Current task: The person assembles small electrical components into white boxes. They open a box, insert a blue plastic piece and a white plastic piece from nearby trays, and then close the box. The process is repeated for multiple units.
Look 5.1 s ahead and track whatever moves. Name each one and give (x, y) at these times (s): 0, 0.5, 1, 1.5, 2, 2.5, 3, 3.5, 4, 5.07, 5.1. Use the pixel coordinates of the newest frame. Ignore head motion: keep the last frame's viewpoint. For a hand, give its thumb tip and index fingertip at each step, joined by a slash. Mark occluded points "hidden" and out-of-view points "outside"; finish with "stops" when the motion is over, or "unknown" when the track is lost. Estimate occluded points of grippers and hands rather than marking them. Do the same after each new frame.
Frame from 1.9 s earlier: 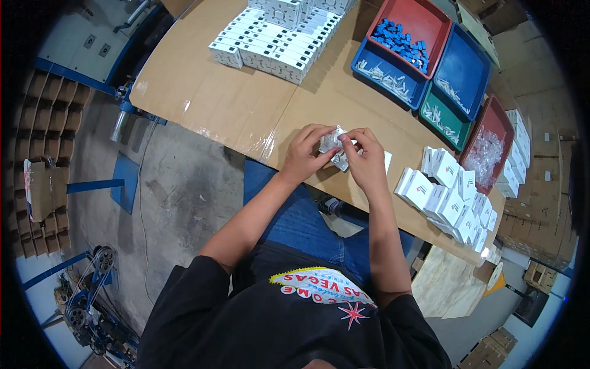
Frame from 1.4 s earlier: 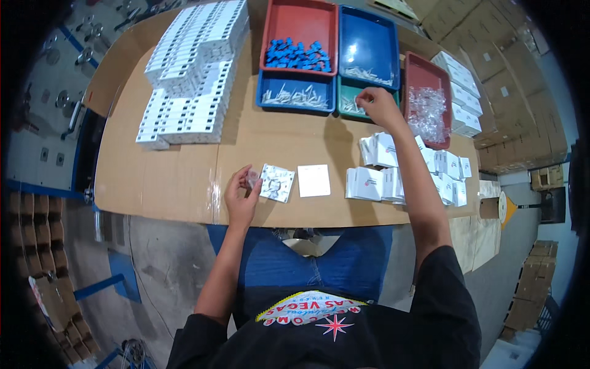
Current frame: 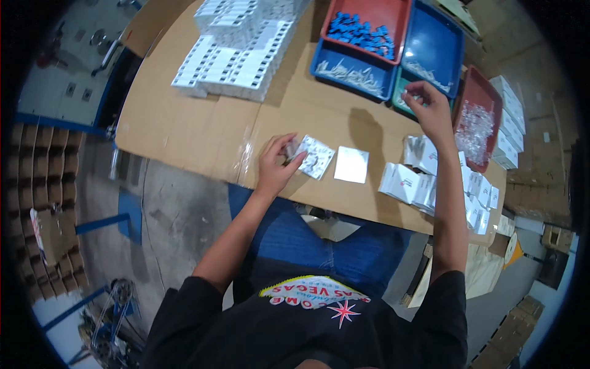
small clear plastic bag: (290, 150) (300, 152) (308, 155) (310, 153) (303, 159) (298, 155) (300, 155) (301, 154) (305, 156) stops
small white plastic piece: (406, 94) (308, 146) hidden hidden hidden hidden hidden hidden hidden hidden hidden
small white plastic piece: hidden hidden hidden hidden hidden hidden hidden hidden (362, 132) (324, 147) (324, 147)
left hand: (304, 154)/(295, 136) (307, 159)/(304, 138) (301, 152)/(300, 144) (296, 150)/(296, 140) (310, 165)/(307, 141) (309, 159)/(300, 140) (310, 159)/(301, 140) (311, 158)/(302, 140) (316, 159)/(308, 140) (323, 164)/(309, 139) (322, 162)/(308, 138)
right hand: (404, 96)/(406, 90) (311, 147)/(314, 144) (315, 146)/(314, 144) (323, 145)/(321, 140) (311, 158)/(314, 154) (378, 114)/(378, 109) (418, 110)/(419, 107) (421, 102)/(425, 104) (367, 133)/(365, 128) (328, 149)/(328, 149) (327, 150)/(328, 150)

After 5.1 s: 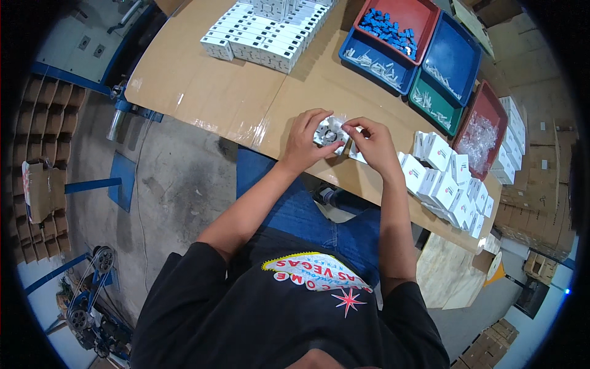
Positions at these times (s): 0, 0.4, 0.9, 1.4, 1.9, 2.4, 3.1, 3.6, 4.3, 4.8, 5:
small clear plastic bag: (325, 132) (327, 136) (325, 137) (326, 136) (327, 136) (330, 137) (331, 138) (352, 154) (383, 162) stops
small white plastic piece: hidden hidden hidden (417, 97) (437, 92) (367, 127) (339, 138) hidden hidden hidden hidden
left hand: (340, 140)/(331, 114) (334, 141)/(332, 121) (333, 141)/(333, 123) (330, 141)/(329, 124) (334, 141)/(331, 123) (342, 142)/(339, 121) (339, 143)/(340, 123) (352, 147)/(353, 141) (379, 153)/(381, 146) stops
right hand: (346, 129)/(346, 130) (340, 137)/(339, 134) (414, 97)/(412, 96) (418, 98)/(423, 99) (434, 92)/(437, 91) (374, 128)/(376, 124) (343, 140)/(344, 137) (367, 158)/(363, 151) (392, 162)/(395, 152) stops

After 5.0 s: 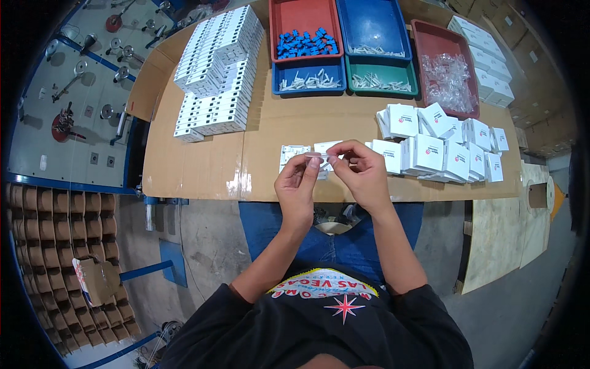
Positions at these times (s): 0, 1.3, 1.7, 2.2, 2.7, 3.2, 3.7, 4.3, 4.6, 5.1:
small clear plastic bag: (323, 166) (318, 173) (315, 175) (313, 174) (320, 173) (321, 174) (321, 171) (321, 171) (313, 167) (304, 154)
left hand: (314, 162)/(315, 156) (314, 164)/(314, 162) (311, 164)/(312, 163) (303, 164)/(307, 162) (316, 167)/(316, 164) (317, 167)/(316, 163) (318, 166)/(316, 161) (315, 166)/(320, 161) (307, 161)/(312, 154) (295, 149)/(297, 143)
right hand: (329, 161)/(329, 153) (324, 168)/(324, 163) (320, 167)/(320, 162) (321, 169)/(320, 164) (326, 169)/(327, 165) (326, 168)/(326, 163) (328, 166)/(328, 161) (327, 166)/(328, 162) (322, 164)/(323, 161) (310, 156)/(305, 146)

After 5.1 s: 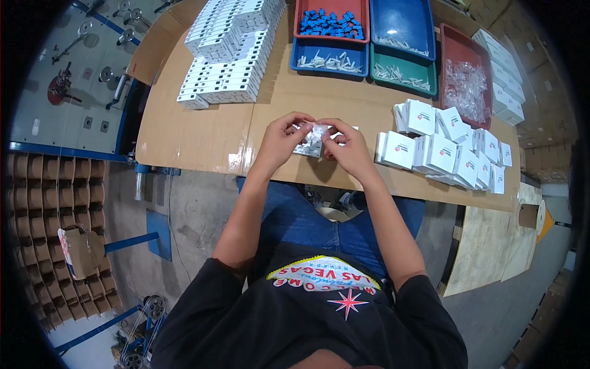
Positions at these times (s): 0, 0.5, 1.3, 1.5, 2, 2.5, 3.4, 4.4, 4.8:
small clear plastic bag: (316, 135) (310, 137) (306, 145) (305, 146) (305, 148) (303, 146) (306, 149) (306, 141) (306, 141)
left hand: (308, 128)/(310, 122) (304, 142)/(302, 132) (300, 146)/(296, 142) (301, 146)/(297, 143) (298, 147)/(296, 143) (296, 150)/(294, 145) (298, 153)/(296, 149) (303, 161)/(289, 129) (303, 163)/(288, 129)
right hand: (323, 138)/(318, 127) (317, 139)/(317, 131) (316, 147)/(317, 142) (315, 150)/(316, 146) (315, 155)/(315, 153) (316, 158)/(316, 155) (311, 166)/(316, 155) (320, 157)/(319, 142) (328, 138)/(327, 127)

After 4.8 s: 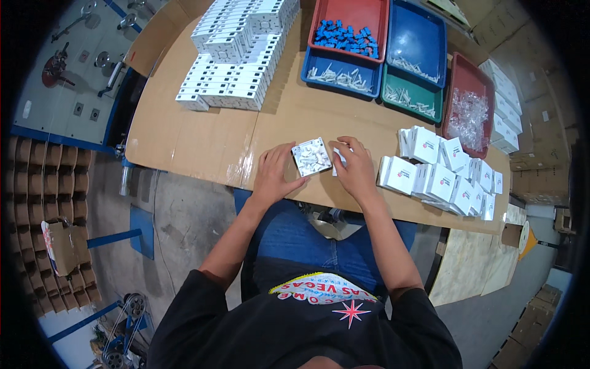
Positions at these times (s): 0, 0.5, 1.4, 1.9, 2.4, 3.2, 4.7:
blue plastic connector: hidden hidden (340, 43) (356, 101) (352, 119) (331, 132) (303, 151)
right hand: (335, 156)/(334, 145) (354, 61)/(354, 55) (344, 48)/(346, 43) (365, 106)/(361, 97) (365, 117)/(349, 108) (334, 141)/(329, 122) (306, 157)/(302, 145)

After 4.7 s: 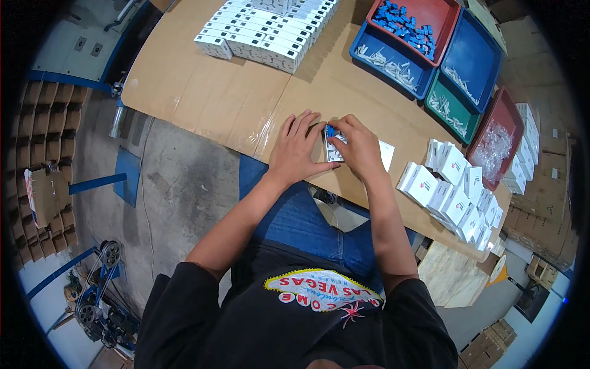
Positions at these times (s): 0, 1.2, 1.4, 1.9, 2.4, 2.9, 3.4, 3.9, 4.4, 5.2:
small clear plastic bag: (336, 148) (336, 148) (336, 148) (340, 144) (339, 143) (339, 142) (340, 142) (335, 138) (371, 140) (377, 158)
open white plastic box base: (337, 145) (337, 145) (340, 141) (340, 142) (339, 141) (338, 141) (340, 140) (335, 136) (372, 138) (378, 158)
white square box lid: (384, 155) (384, 155) (384, 155) (384, 155) (384, 155) (384, 155) (378, 161) (390, 165) (443, 187) (453, 205)
blue plastic connector: (331, 131) (328, 129) (327, 128) (328, 128) (327, 129) (327, 128) (327, 128) (320, 120) (365, 116) (363, 136)
right hand: (333, 139)/(332, 125) (364, 155)/(364, 145) (356, 153)/(356, 141) (352, 145)/(353, 140) (351, 141)/(354, 138) (353, 144)/(350, 137) (369, 155)/(386, 137) (381, 149)/(384, 141) (440, 165)/(426, 144) (459, 187)/(445, 156)

